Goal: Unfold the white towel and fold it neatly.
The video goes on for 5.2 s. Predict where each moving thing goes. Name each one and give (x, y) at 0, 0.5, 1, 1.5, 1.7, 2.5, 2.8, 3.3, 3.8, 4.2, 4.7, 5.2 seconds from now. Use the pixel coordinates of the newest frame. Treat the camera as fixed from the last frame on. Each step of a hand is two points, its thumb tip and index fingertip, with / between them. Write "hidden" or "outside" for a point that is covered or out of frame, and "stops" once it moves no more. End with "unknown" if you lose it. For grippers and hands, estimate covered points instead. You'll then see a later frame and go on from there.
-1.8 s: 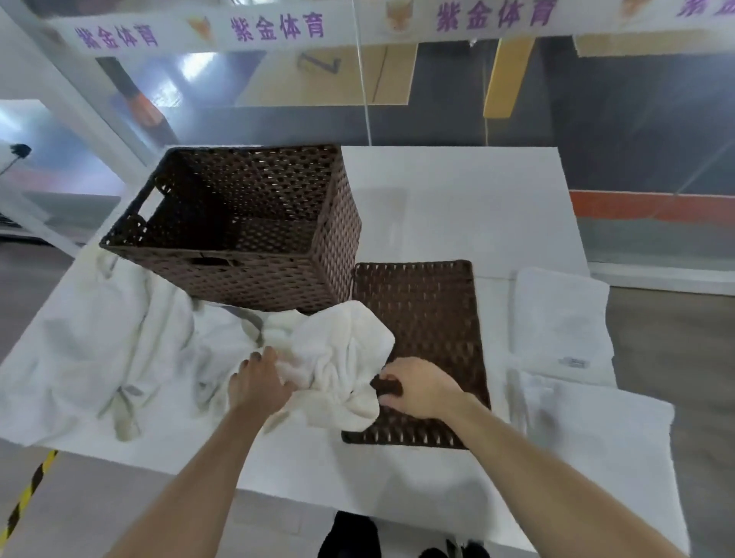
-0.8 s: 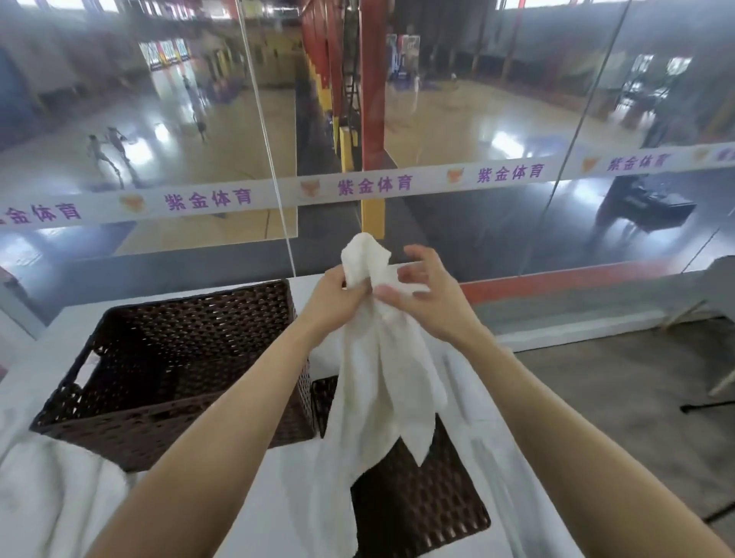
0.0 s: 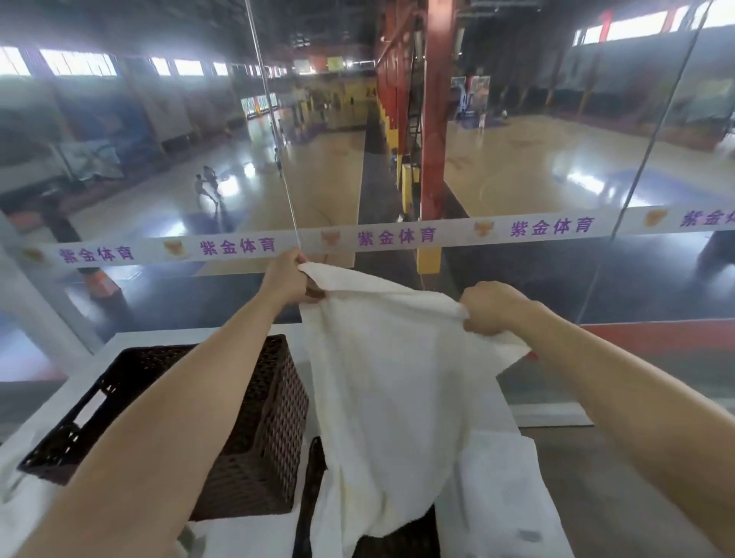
cream-white towel: (390, 391) (389, 206) (378, 409) outside outside (364, 544) (365, 538) (369, 538) outside outside stops
brown wicker basket: (184, 426) (184, 426) (184, 426) (184, 426) (184, 426) (182, 416) (178, 409) (185, 398) stops
left hand: (311, 287)/(306, 274) (294, 142)/(296, 133) (292, 459)/(297, 445) outside outside (271, 470)/(264, 433) (251, 468)/(249, 430) outside outside outside outside/(265, 555) (270, 551)/(258, 549)
right hand: (469, 324)/(473, 315) (505, 144)/(494, 140) (468, 478)/(453, 460) outside outside outside/(402, 540) outside outside outside outside outside/(458, 535) (444, 545)/(450, 539)

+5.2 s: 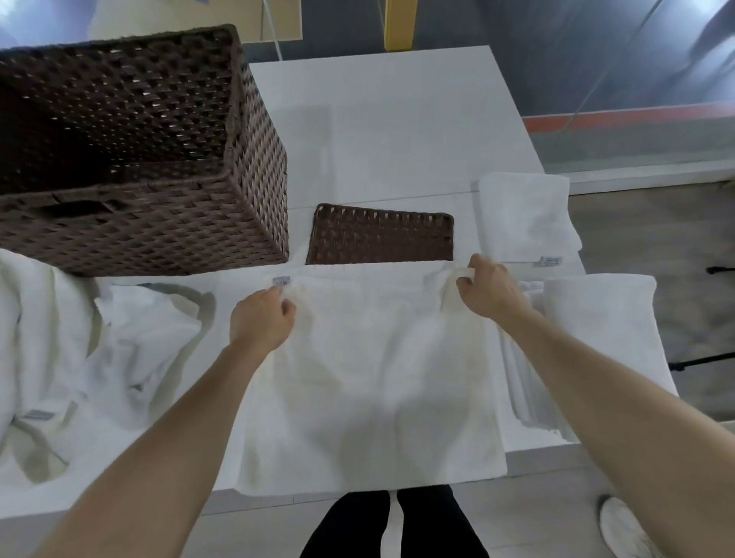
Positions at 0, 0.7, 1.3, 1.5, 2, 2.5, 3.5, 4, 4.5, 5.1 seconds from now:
cream-white towel: (377, 377) (371, 373) (376, 366) (377, 366) (371, 405) (361, 384) (358, 366) (356, 371) (331, 273) (328, 342)
left hand: (289, 300)/(275, 301) (253, 292)/(248, 296) (309, 470)/(277, 437) (272, 486)/(267, 459) (231, 489)/(233, 484) (213, 370)/(216, 364) (283, 334)/(276, 321) (275, 325)/(265, 328) (197, 282)/(186, 277) (282, 335)/(279, 309)
right hand: (470, 279)/(474, 276) (437, 286)/(443, 254) (454, 426)/(471, 407) (464, 487)/(468, 440) (513, 478)/(502, 474) (493, 353)/(491, 346) (439, 330)/(430, 315) (440, 341)/(440, 328) (453, 250)/(441, 240) (377, 329)/(379, 303)

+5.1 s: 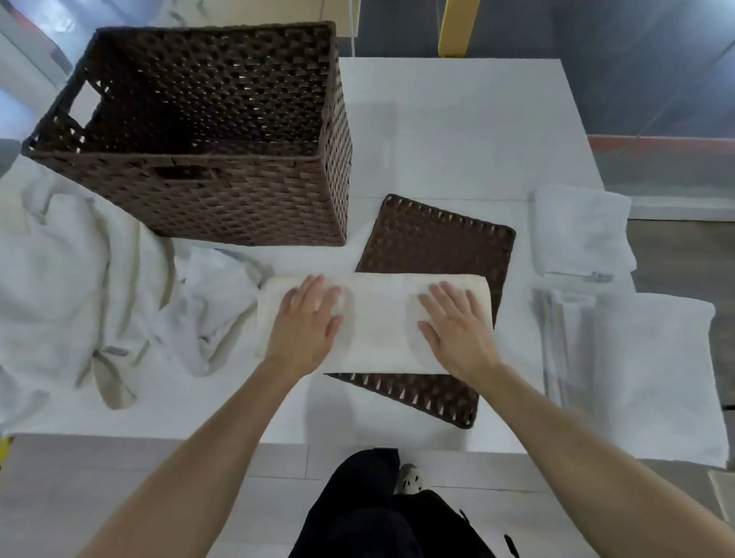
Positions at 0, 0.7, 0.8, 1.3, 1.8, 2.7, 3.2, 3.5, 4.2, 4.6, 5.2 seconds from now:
cream-white towel: (377, 323) (376, 326) (376, 325) (416, 316) (429, 317) (434, 312) (522, 269) (550, 244) (593, 220) (581, 239) (593, 235)
left hand: (336, 311)/(334, 288) (296, 295)/(279, 284) (294, 291)/(276, 280) (394, 249)/(383, 252) (395, 287)/(364, 282) (426, 279)/(392, 278) (487, 255)/(475, 218) (523, 182)/(513, 186) (585, 201)/(558, 203) (572, 228)/(541, 185) (566, 216)/(553, 190)
right hand: (425, 318)/(427, 294) (416, 312)/(420, 274) (411, 327)/(411, 289) (456, 280)/(439, 293) (474, 303)/(477, 314) (433, 357)/(439, 326) (588, 246)/(589, 225) (610, 244)/(612, 225) (639, 209)/(629, 212) (625, 225)/(638, 219) (617, 219)/(615, 200)

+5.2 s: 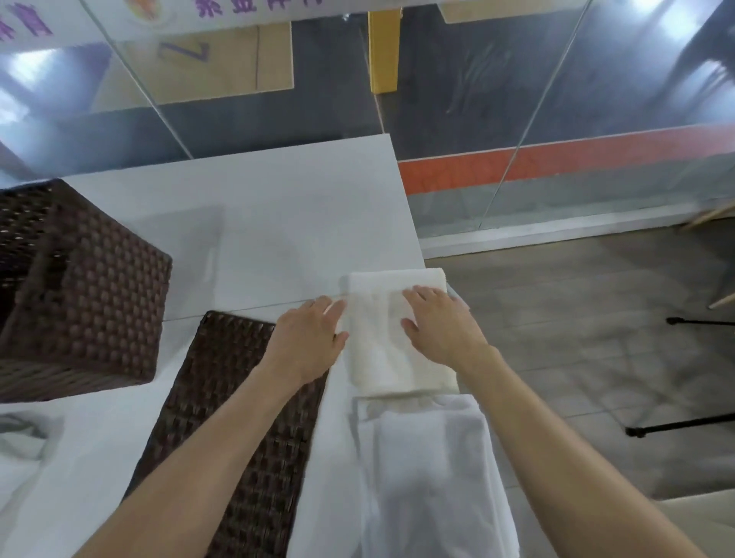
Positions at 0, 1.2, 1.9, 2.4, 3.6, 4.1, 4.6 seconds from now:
small white towel: (17, 466) (97, 457) (145, 242) (186, 245) (234, 293) (249, 292) (261, 337)
left hand: (347, 329)/(339, 298) outside outside outside (5, 222)/(12, 183) (43, 165)/outside (197, 428)/(194, 431)
right hand: (407, 318)/(409, 294) (3, 521)/(39, 440) outside (53, 164)/(101, 171) (95, 168)/(187, 137) (228, 136)/(293, 76) (246, 500)/(297, 437)

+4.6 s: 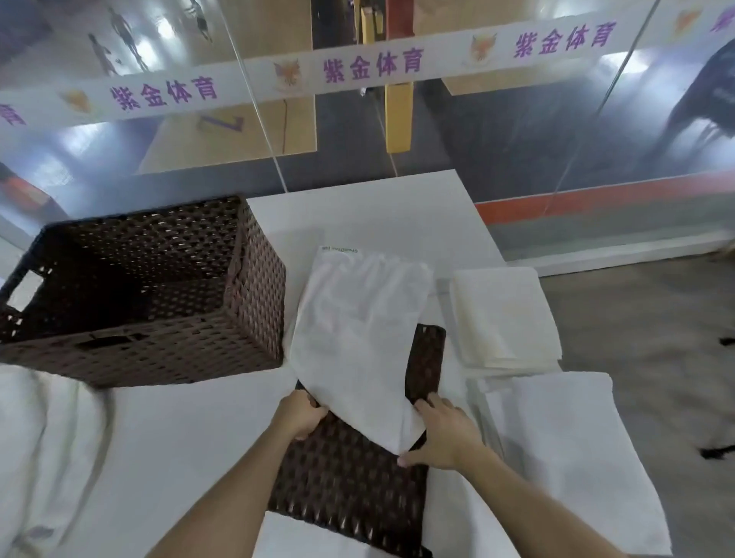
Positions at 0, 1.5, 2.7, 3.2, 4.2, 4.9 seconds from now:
small white towel: (358, 339) (368, 334) (355, 286) (343, 496) (356, 408) (359, 405)
left hand: (327, 407)/(323, 411) (354, 381)/(334, 352) (239, 328)/(260, 299) outside (278, 337)/(276, 341) (292, 407)/(275, 413)
right hand: (393, 462)/(417, 417) (438, 336)/(430, 340) (467, 347)/(451, 310) outside (434, 344)/(440, 350) (423, 380)/(431, 380)

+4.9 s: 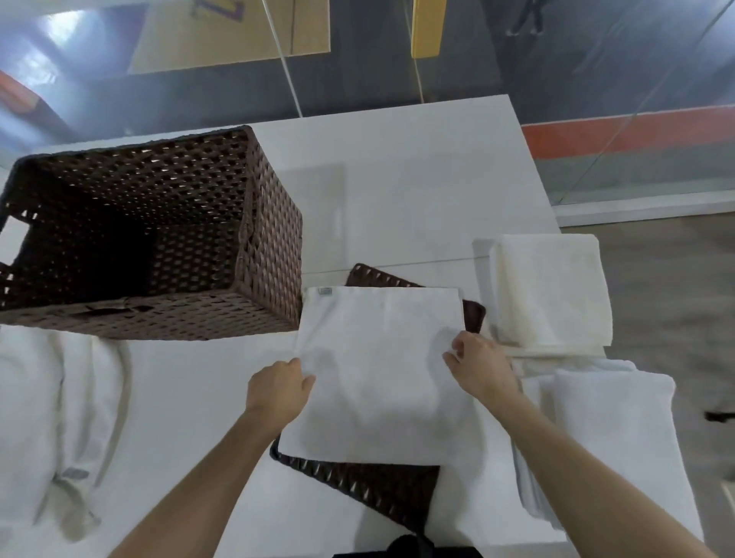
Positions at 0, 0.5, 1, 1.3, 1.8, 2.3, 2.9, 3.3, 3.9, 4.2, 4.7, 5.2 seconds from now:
small white towel: (381, 374) (380, 371) (378, 384) (374, 447) (366, 447) (368, 402) (369, 409) (360, 351) (359, 391) (361, 389) (369, 397) (407, 390)
left hand: (310, 371)/(293, 375) (295, 433)/(276, 438) (279, 441)/(265, 432) (261, 507)/(279, 512) (270, 460)/(267, 461) (291, 369)/(280, 354) (317, 389)/(318, 370) (267, 373)/(284, 366) (283, 382)/(254, 381) (299, 383)/(289, 379) (321, 355)/(302, 334) (420, 318)/(410, 334)
right hand: (451, 354)/(460, 354) (460, 427)/(483, 437) (471, 457)/(478, 456) (490, 525)/(484, 517) (486, 494)/(475, 470) (451, 368)/(461, 353) (420, 392)/(423, 369) (443, 352)/(433, 344) (385, 382)/(393, 341) (384, 389)/(389, 347) (405, 373)/(407, 355) (441, 385)/(444, 392)

